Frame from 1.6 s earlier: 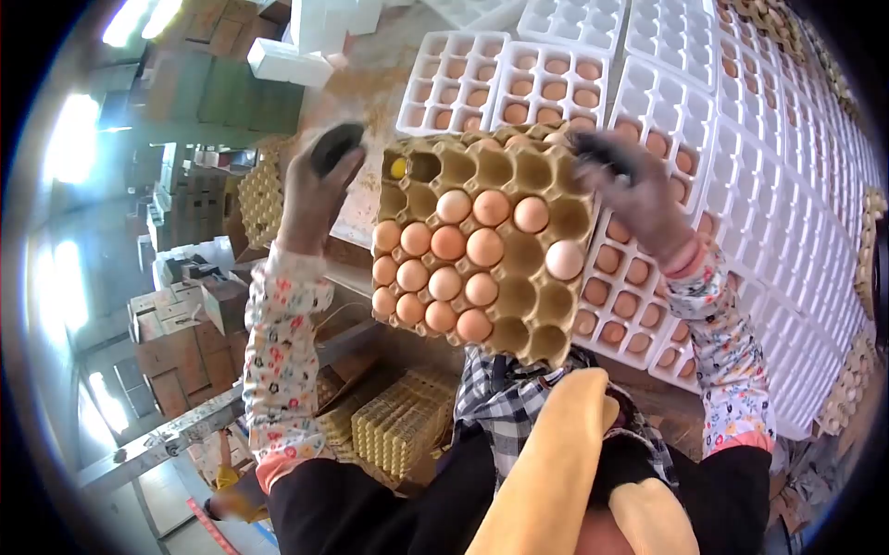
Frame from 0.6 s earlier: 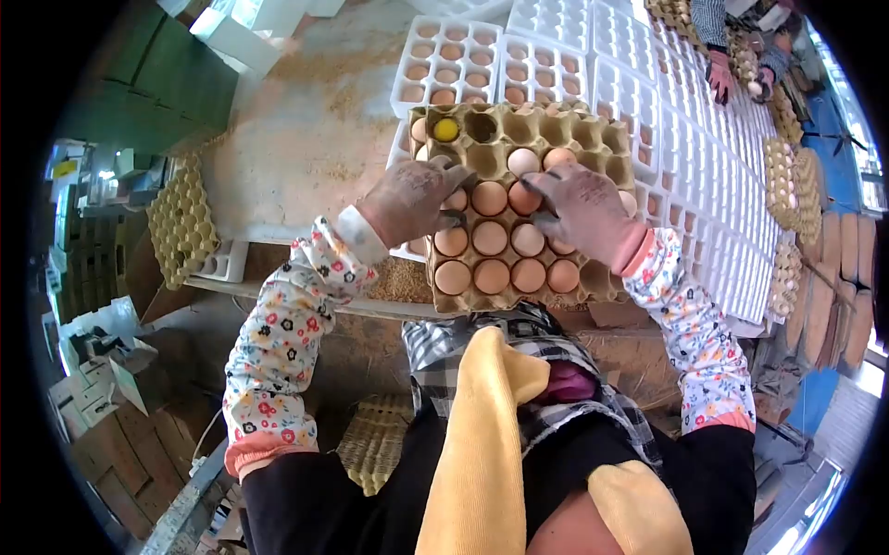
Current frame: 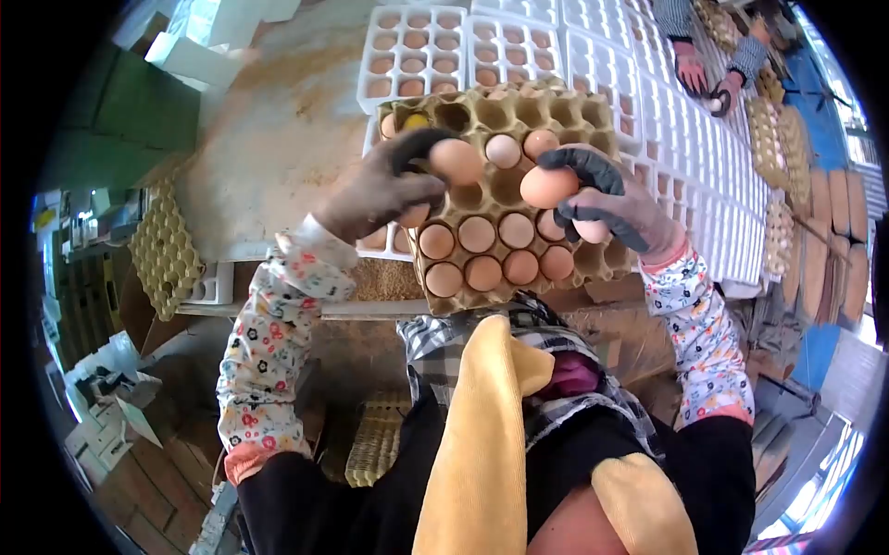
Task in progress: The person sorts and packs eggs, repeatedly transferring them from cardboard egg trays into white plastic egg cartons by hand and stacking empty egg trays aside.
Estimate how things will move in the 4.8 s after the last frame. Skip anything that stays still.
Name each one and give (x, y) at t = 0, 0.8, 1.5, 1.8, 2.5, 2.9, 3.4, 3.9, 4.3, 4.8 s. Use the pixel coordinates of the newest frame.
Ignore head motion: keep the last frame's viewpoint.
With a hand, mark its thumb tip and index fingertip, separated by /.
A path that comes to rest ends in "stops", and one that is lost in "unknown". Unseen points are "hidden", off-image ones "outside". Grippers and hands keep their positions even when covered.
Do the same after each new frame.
light brown egg: (593, 226) (680, 221) (724, 220) (712, 205) hidden hidden hidden hidden hidden hidden
brown egg: (549, 186) (643, 187) (698, 191) (688, 189) hidden hidden hidden hidden hidden hidden
brown egg: (456, 162) (431, 248) (695, 233) hidden hidden hidden hidden hidden hidden hidden
brown egg: (413, 212) (432, 299) (691, 274) (691, 202) hidden hidden hidden hidden hidden hidden
light brown egg: (476, 233) (428, 219) (679, 224) (691, 165) hidden hidden hidden hidden hidden hidden
light brown egg: (515, 230) (641, 197) (727, 178) (703, 175) hidden hidden hidden hidden hidden hidden
brown egg: (444, 279) (444, 279) (444, 279) (444, 279) (444, 279) (444, 279) (416, 307) (428, 287) (439, 269) (617, 227)
brown egg: (483, 273) (483, 273) (483, 273) (483, 273) (483, 273) (483, 273) (483, 273) (480, 252) (476, 228) (647, 194)
brown egg: (436, 241) (436, 241) (436, 241) (436, 241) (436, 241) (436, 241) (436, 241) (436, 241) (428, 192) (613, 162)
brown egg: (521, 268) (521, 268) (521, 268) (521, 268) (521, 268) (521, 268) (521, 268) (599, 236) (635, 213) (665, 194)
brown egg: (557, 262) (557, 262) (557, 262) (557, 262) (557, 262) (557, 262) (578, 263) (619, 281) (650, 252) (677, 226)
left hand: (455, 190)/(461, 156) (394, 236)/(417, 219) (683, 235)/(677, 214) (697, 158)/(678, 155) (599, 28)/(594, 22) (465, 288)/(436, 247) (440, 300)/(425, 271) (438, 277)/(431, 227) (434, 214)/(463, 192) (639, 170)/(649, 171)
right hand: (579, 203)/(549, 165) (541, 235)/(511, 204) (720, 222)/(705, 176) (715, 181)/(696, 170) (612, 39)/(604, 28) (655, 112)/(646, 93) (594, 268)/(575, 242) (599, 273)/(590, 222) (568, 231)/(561, 198) (694, 191)/(674, 188)

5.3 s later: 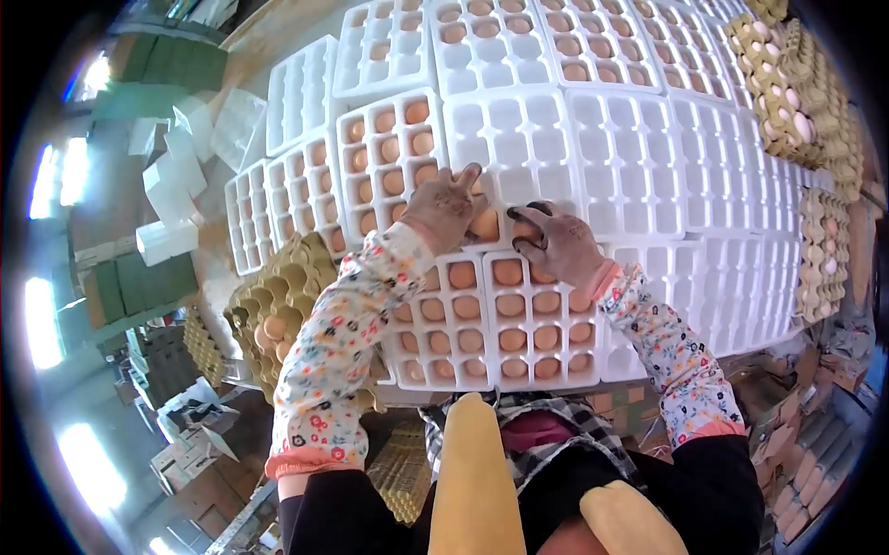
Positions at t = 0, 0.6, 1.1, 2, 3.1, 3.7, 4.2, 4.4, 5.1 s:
pale egg: (320, 347) (320, 347) (320, 347) (320, 347) (320, 347) (320, 347) (335, 383) (337, 398) (540, 333)
brown egg: (303, 380) (303, 380) (303, 380) (303, 380) (303, 380) (286, 356) (262, 355) (316, 358) (519, 302)
pale egg: (263, 336) (263, 336) (263, 336) (239, 341) hidden hidden hidden hidden hidden
brown egg: (286, 354) (286, 354) (286, 354) (259, 334) hidden hidden hidden hidden hidden
left hand: (464, 237)/(478, 197) (522, 167)/(514, 139) (471, 333)/(457, 297) (235, 355)/(235, 335) (476, 119)/(463, 95) (278, 390)/(256, 365) (240, 383)/(241, 357) (279, 411)/(254, 376) (348, 389)/(309, 369)
right hand: (523, 240)/(523, 205) (557, 217)/(554, 188) (556, 220)/(562, 205) (243, 348)/(244, 325) (504, 135)/(504, 113) (332, 383)/(296, 346) (305, 356)/(303, 353) (328, 373)/(321, 355) (529, 308)/(512, 300)

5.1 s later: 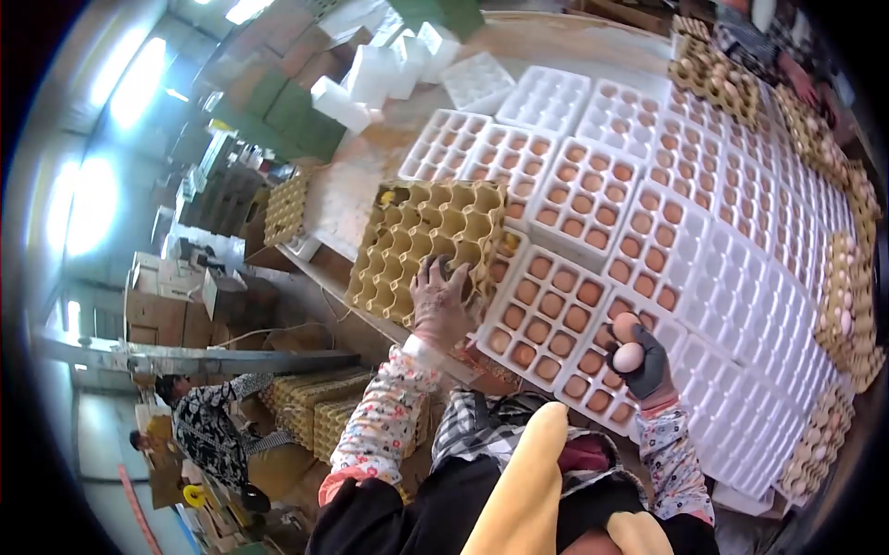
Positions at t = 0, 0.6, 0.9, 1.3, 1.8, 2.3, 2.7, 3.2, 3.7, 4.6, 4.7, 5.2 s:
cardboard egg tray with broken yolk: (424, 253) (398, 246) (398, 249) (404, 247) (565, 218) (586, 225) stops
pale egg: (628, 357) (489, 294) (404, 254) (400, 246) (587, 315) (623, 231) stops
brown egg: (626, 327) (502, 261) (418, 223) (413, 218) (611, 282) (630, 210) stops
handful of brown eggs: hidden hidden hidden hidden hidden hidden hidden hidden hidden (556, 316) (655, 323) (697, 246)
handful of brown eggs: hidden hidden hidden hidden hidden hidden hidden hidden (483, 225) (624, 363) (683, 361) (717, 284)
left hand: (475, 301)/(461, 262) (427, 306)/(425, 268) (330, 227)/(332, 222) (341, 223)/(353, 223) (510, 184)/(518, 177) (505, 280)/(517, 259) (432, 316)/(444, 287) (449, 270)/(455, 256) (453, 245)/(464, 232) (556, 287)/(570, 294) (653, 328)/(653, 305) (716, 239)/(716, 223)
right hand: (640, 327)/(626, 320) (498, 258)/(493, 251) (395, 241)/(409, 224) (392, 215)/(419, 203) (606, 301)/(622, 278) (627, 237)/(650, 220) (460, 316)/(456, 278) (457, 273)/(468, 258) (477, 255)/(473, 227) (642, 356)/(631, 338) (690, 360)/(689, 353) (718, 286)/(723, 264)

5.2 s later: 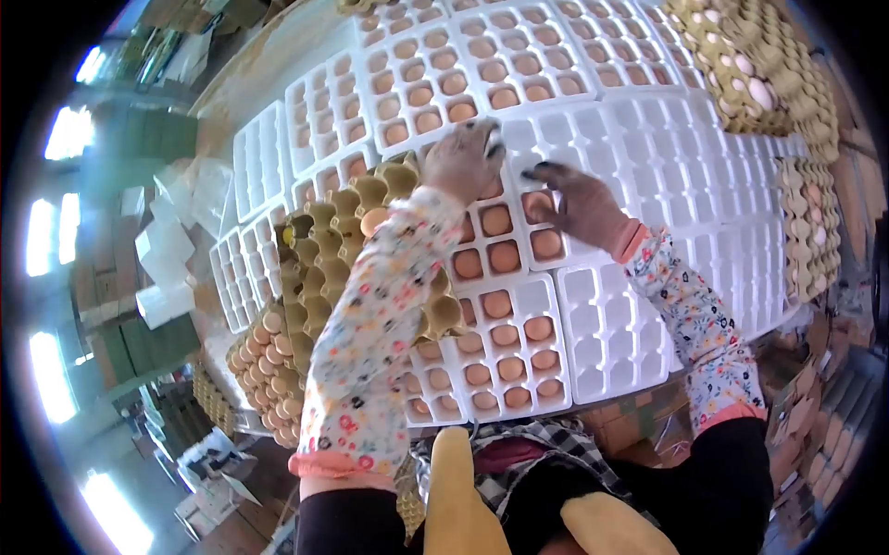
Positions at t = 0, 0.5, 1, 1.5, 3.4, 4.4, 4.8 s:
handful of brown eggs: hidden hidden (224, 367) (209, 332) (264, 431) (538, 168) hidden
handful of pale and brown eggs: hidden hidden hidden (268, 321) (277, 384) (627, 160) hidden
left hand: (500, 149)/(489, 126) (311, 397)/(293, 385) (211, 365)/(217, 355) (212, 345)/(213, 323) (284, 439)/(261, 421) (589, 164)/(585, 141) (366, 432)/(341, 416)
right hand: (542, 207)/(530, 174) (403, 239)/(397, 214) (285, 362)/(266, 346) (278, 331)/(260, 309) (273, 364)/(263, 371) (630, 143)/(625, 129) (576, 156)/(587, 129)

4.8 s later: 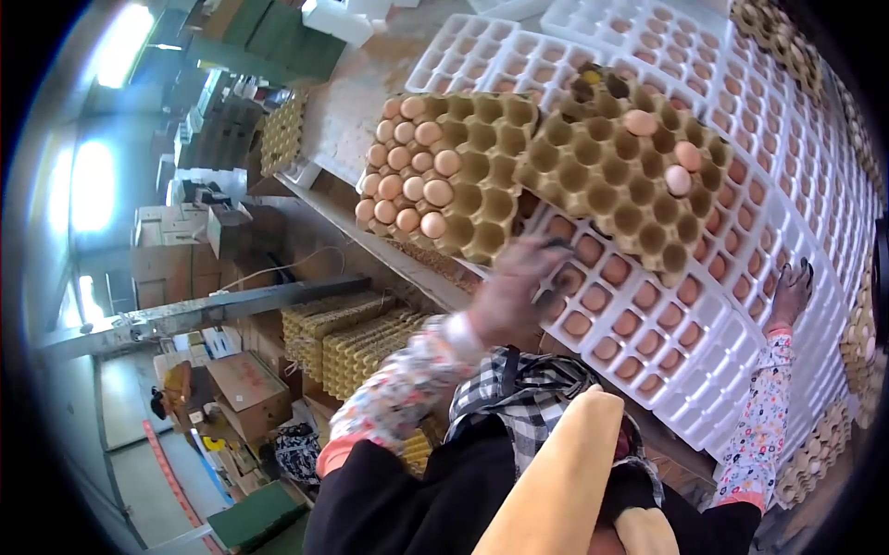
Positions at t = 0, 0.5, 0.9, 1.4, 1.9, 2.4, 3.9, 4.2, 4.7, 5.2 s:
handful of brown eggs: hidden hidden (443, 104) (403, 113) (401, 115) (562, 239) (745, 354) hidden hidden hidden
handful of brown eggs: hidden hidden (375, 105) (381, 128) (374, 152) (452, 179) hidden hidden hidden hidden
handful of brown eggs: hidden hidden hidden hidden hidden hidden hidden hidden (348, 171) (374, 174)
handful of light brown eggs: hidden hidden hidden hidden hidden hidden hidden hidden (422, 190) (434, 161)
left hand: (561, 288)/(569, 253) (391, 112)/(400, 87) (372, 107)/(379, 83) (378, 136)/(386, 112) (371, 168)/(378, 138) (423, 141)/(470, 152) (720, 379)/(739, 345) (468, 272)/(459, 234) (338, 171)/(345, 155) (366, 179)/(374, 168)
right hand: (789, 263)/(803, 257) (394, 114)/(403, 90) (436, 84)/(440, 84) (396, 112)/(404, 102) (414, 81)/(394, 93) (600, 224)/(563, 204) (745, 367)/(755, 352) (725, 344)/(742, 329) (422, 204)/(424, 175) (432, 168)/(442, 137)

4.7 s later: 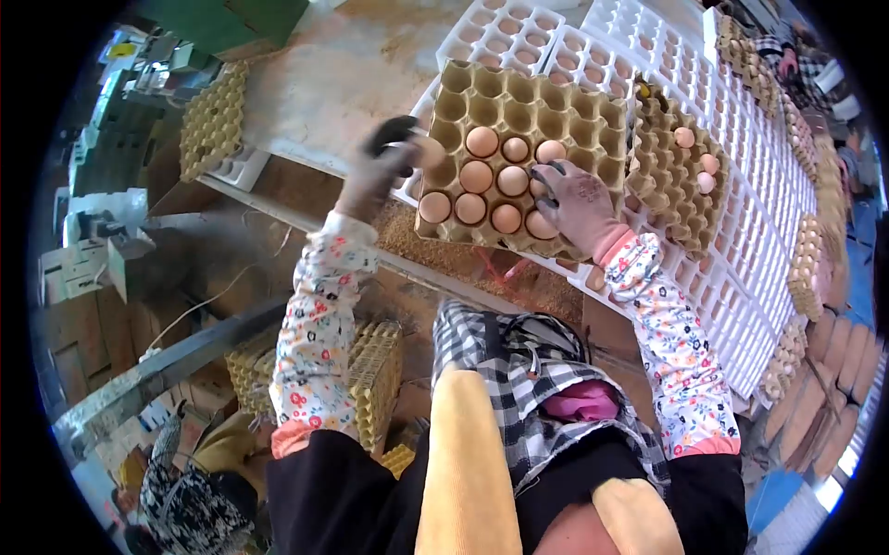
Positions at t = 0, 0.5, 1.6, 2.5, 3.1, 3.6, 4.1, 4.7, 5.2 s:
handful of brown eggs: (426, 151) (476, 159) (576, 201) (744, 307) hidden hidden hidden hidden hidden
handful of light brown eggs: (542, 185) (554, 152) (707, 333) (740, 332) hidden hidden hidden hidden hidden
pair of brown eggs: hidden hidden hidden hidden hidden (491, 225) (427, 216) (535, 245) hidden
pale egg: (513, 180) (513, 180) (513, 180) (513, 180) (513, 180) (513, 180) (513, 180) (615, 236) (723, 382)
brown egg: hidden hidden hidden hidden hidden (530, 230) (558, 211) (633, 274) (722, 401)
left hand: (413, 150)/(415, 128) (471, 164)/(463, 150) (594, 205)/(590, 166) (738, 316)/(745, 297) (721, 349)/(729, 336) (499, 272)/(507, 235) (432, 183)/(439, 171) (529, 214)/(548, 203) (710, 375)/(720, 363)
right hand: (542, 201)/(543, 167) (558, 161)/(561, 127) (712, 343)/(705, 316) (735, 341)/(743, 326) (754, 335)/(754, 326) (679, 309)/(679, 287) (564, 209)/(554, 192) (638, 246)/(614, 232) (729, 389)/(731, 381)

